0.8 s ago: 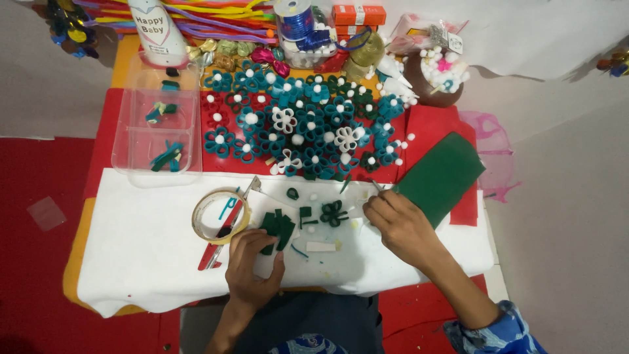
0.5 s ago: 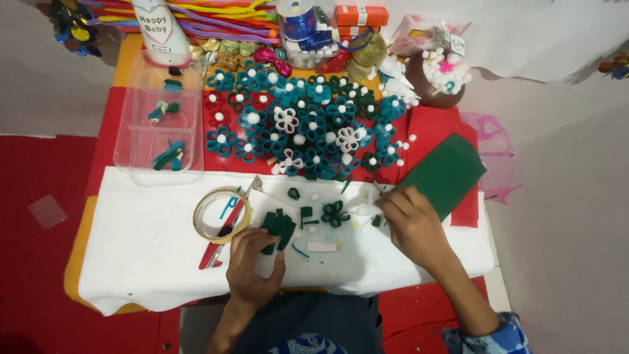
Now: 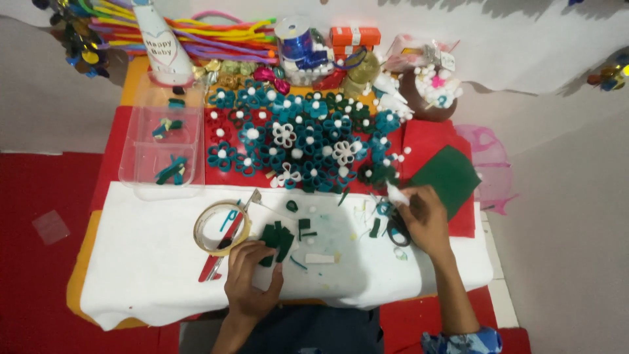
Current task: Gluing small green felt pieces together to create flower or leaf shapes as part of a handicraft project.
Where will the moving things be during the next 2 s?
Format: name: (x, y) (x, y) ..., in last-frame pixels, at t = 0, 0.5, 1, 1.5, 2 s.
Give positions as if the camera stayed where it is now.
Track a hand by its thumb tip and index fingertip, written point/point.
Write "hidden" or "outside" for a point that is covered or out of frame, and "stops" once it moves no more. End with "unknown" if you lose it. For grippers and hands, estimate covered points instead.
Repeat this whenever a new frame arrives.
small white glue tube: (397, 195) (378, 233) (378, 242) (380, 237) (381, 230)
dark green felt flower: (376, 174) (342, 234) stops
left hand: (277, 261)/(272, 252) (317, 256)/(311, 233) (358, 249)/(343, 215) (354, 236)/(348, 218) (353, 237)/(346, 221)
right hand: (400, 202)/(402, 195) (386, 240)/(384, 227) (381, 250)/(383, 236) (390, 244)/(388, 231) (394, 234)/(389, 223)

